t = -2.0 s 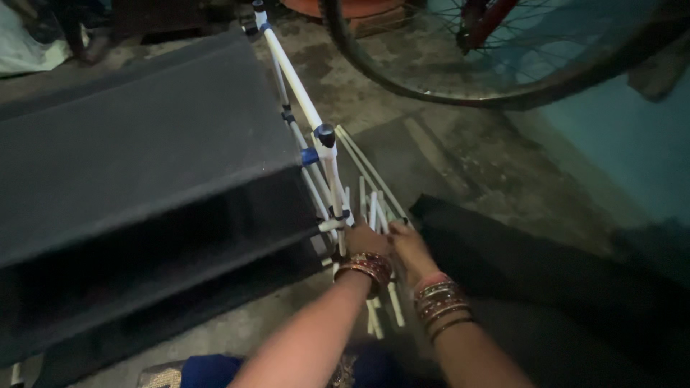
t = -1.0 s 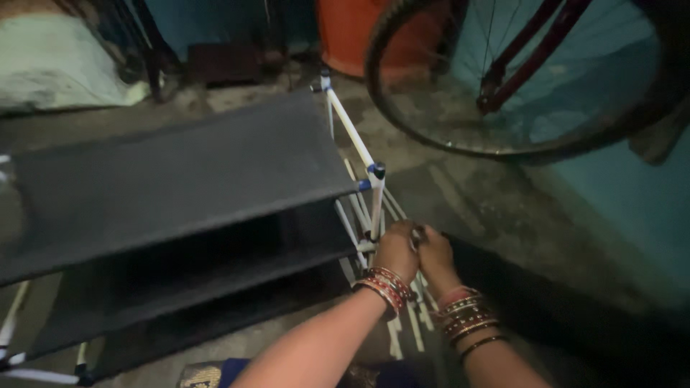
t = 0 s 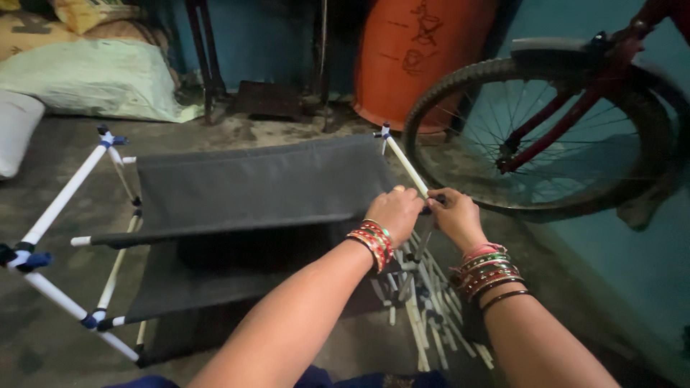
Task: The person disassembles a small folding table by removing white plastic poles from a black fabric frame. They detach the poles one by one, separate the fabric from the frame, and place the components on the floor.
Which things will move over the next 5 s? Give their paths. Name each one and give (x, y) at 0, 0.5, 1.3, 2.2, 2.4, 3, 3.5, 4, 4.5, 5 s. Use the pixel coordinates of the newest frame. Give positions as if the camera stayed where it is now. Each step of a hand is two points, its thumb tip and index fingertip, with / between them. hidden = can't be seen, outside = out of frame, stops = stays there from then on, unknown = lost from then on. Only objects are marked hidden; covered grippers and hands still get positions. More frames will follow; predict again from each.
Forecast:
black fabric shelf sheet: (259, 192) (258, 195) (232, 194) (237, 203) (237, 201) (240, 197) (240, 218) (225, 236) (223, 259) (224, 251)
white plastic pole: (408, 167) (408, 167) (408, 167) (408, 167) (408, 167) (408, 167) (411, 169) (398, 163) (395, 163) (393, 159)
white pole rack with black shelves: (237, 275) (237, 275) (232, 279) (232, 281) (232, 281) (235, 278) (249, 276) (258, 262) (265, 263) (267, 257)
left hand: (410, 212)/(414, 211) (413, 219)/(406, 215) (420, 214)/(410, 213) (413, 214)/(419, 207) (414, 214)/(407, 216) (380, 242)/(376, 236) (362, 171)/(362, 166) (360, 152)/(357, 151) (355, 158)/(347, 166) (351, 160)/(349, 161)
right hand: (428, 202)/(430, 194) (429, 204)/(432, 193) (430, 204)/(433, 195) (428, 203)/(432, 194) (427, 204)/(431, 194) (434, 204)/(436, 197) (401, 161)/(407, 153) (395, 166)/(395, 162) stops

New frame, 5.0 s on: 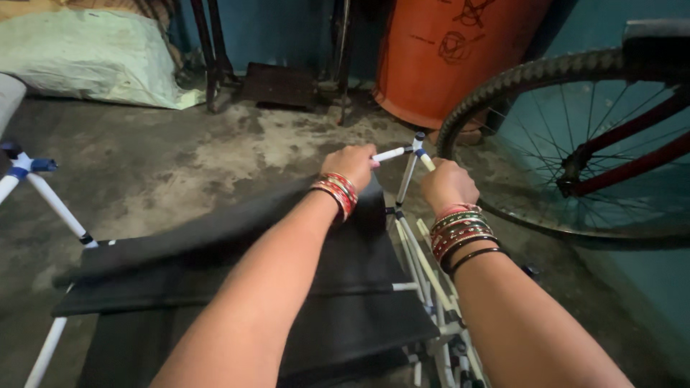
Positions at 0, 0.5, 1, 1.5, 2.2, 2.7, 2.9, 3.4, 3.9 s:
black fabric shelf sheet: (221, 253) (229, 257) (221, 250) (238, 249) (152, 212) (4, 175) outside (173, 169) (327, 220)
pair of long white poles: hidden hidden hidden (435, 223) (592, 227) (642, 242) (633, 236) (572, 196) (487, 260)
white plastic pole: (437, 175) (472, 211) (487, 213) stops
white pole rack with black shelves: (243, 334) (220, 332) (261, 355) stops
left hand: (373, 163)/(369, 163) (378, 231)/(364, 206) (319, 272)/(331, 242) (323, 231)/(349, 209) (335, 185)/(357, 165) (292, 133)/(310, 114) (282, 126)/(298, 101) (345, 140)/(354, 128) (392, 216)/(408, 202)
right hand: (434, 175)/(432, 163) (427, 179)/(440, 145) (408, 277)/(403, 232) (457, 235)/(453, 224) (599, 237)/(593, 214) outside outside (634, 310)/(643, 304) (507, 327)/(518, 319)

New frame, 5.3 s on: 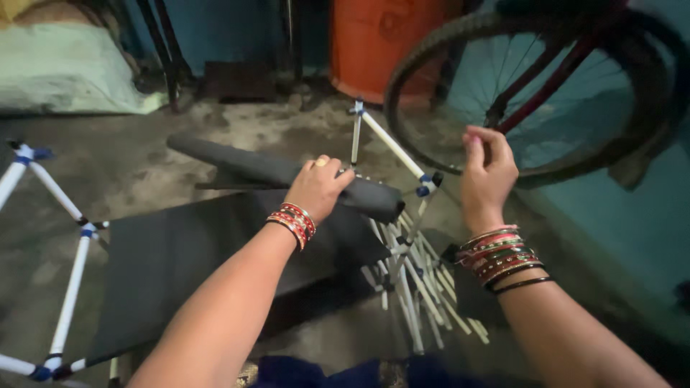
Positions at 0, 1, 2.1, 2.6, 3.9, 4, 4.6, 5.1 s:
black fabric shelf sheet: (282, 175) (478, 146) (544, 316) stops
left hand: (338, 184)/(350, 176) (370, 161)/(403, 129) (403, 222)/(394, 206) (374, 255)/(389, 242) (376, 270)/(399, 244) stops
right hand: (472, 142)/(468, 136) (601, 162)/(612, 151) (465, 226)/(491, 211) (406, 218)/(406, 214) (413, 191)/(420, 218) (410, 195)/(419, 220) (411, 197)/(412, 224) (417, 198)/(412, 223)

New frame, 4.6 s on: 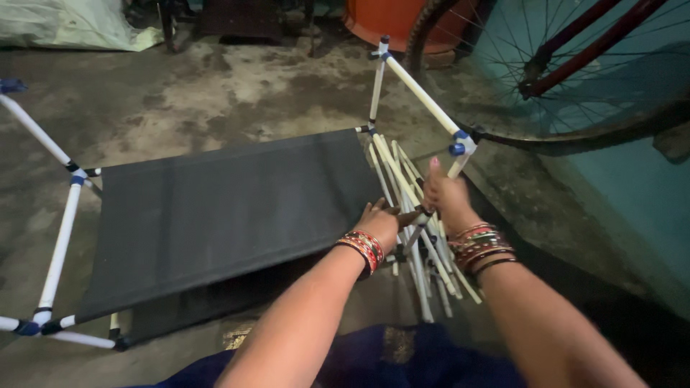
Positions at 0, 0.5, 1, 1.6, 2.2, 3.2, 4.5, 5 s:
white plastic pole: (422, 95) (422, 95) (422, 95) (422, 95) (422, 95) (415, 107) (368, 176) (360, 168)
short white plastic pole: (445, 183) (451, 182) (451, 183) (425, 192) (437, 188) (521, 129) (490, 106) (492, 116)
blue and white corner connector: (463, 143) (463, 143) (463, 143) (463, 143) (463, 143) (444, 162) (470, 176) (464, 180)
white pole rack with black shelves: (232, 213) (233, 212) (233, 209) (218, 203) stops
left hand: (389, 236)/(421, 209) (388, 232)/(420, 211) (389, 236)/(417, 212) (352, 239)/(393, 222) (354, 237)/(392, 221) (445, 146)/(436, 142) (435, 177)/(428, 175) (418, 170)/(411, 165)
right hand: (437, 157)/(436, 188) (444, 159)/(436, 187) (446, 162)/(437, 179) (412, 169)/(404, 186) (420, 166)/(427, 195) (486, 148)/(476, 151) (470, 166)/(461, 162) (464, 167)/(458, 164)

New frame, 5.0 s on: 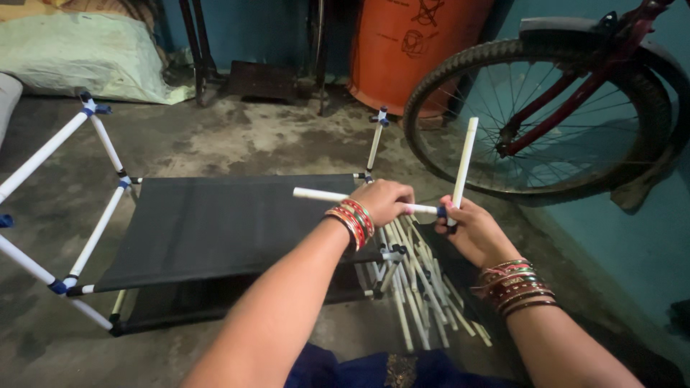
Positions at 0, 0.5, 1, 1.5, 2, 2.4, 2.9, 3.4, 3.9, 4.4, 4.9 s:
white plastic pole: (364, 202) (385, 199) (370, 204) (381, 206) (391, 213) (397, 229) (397, 224) (422, 209) (427, 245) hidden hidden
short white plastic pole: (465, 164) (415, 179) (377, 180) (385, 184) (388, 189) (387, 209) (387, 210) (409, 201) (441, 242) (421, 265) hidden
blue and white corner connector: (447, 213) (429, 234) (406, 230) (431, 223) (460, 237) (446, 274) hidden hidden hidden hidden hidden
left hand: (411, 206)/(406, 203) (416, 180)/(412, 174) (388, 164)/(378, 175) (393, 169)/(388, 179) (391, 173)/(387, 182) (384, 198)/(388, 206) (384, 201)/(385, 206) (425, 206)/(418, 212) (394, 208)/(390, 204) (363, 208)/(361, 206) (345, 195)/(342, 191)
right hand: (448, 205)/(443, 203) (418, 225)/(406, 223) (397, 222)/(392, 214) (416, 229)/(412, 211) (448, 242)/(454, 228) (449, 273)/(452, 271) (446, 274)/(446, 272) (429, 245)/(433, 224) (439, 269)/(441, 275) (416, 279)/(428, 275) (382, 252)/(387, 242)

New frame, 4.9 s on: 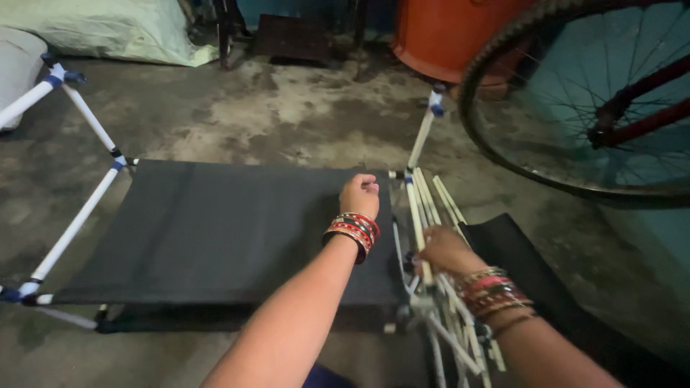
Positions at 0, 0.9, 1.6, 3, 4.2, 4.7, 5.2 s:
white pole rack with black shelves: (243, 230) (218, 255) (234, 258) (233, 265) (236, 266) (237, 257) (231, 262)
white pole with blue connector: (424, 135) (431, 152) (428, 147) (432, 151) (433, 153) (430, 147) (426, 146)
left hand: (375, 184)/(372, 178) (375, 214)/(395, 198) (373, 216)/(395, 192) (375, 221)/(395, 194) (370, 222)/(398, 197) (418, 179)/(425, 164) (420, 170)/(417, 172)
right hand: (417, 257)/(424, 244) (418, 131)/(422, 156) (416, 134)/(415, 156) (426, 142)/(413, 157) (422, 144)/(428, 170) (415, 206)/(419, 195) (392, 208)/(400, 197)

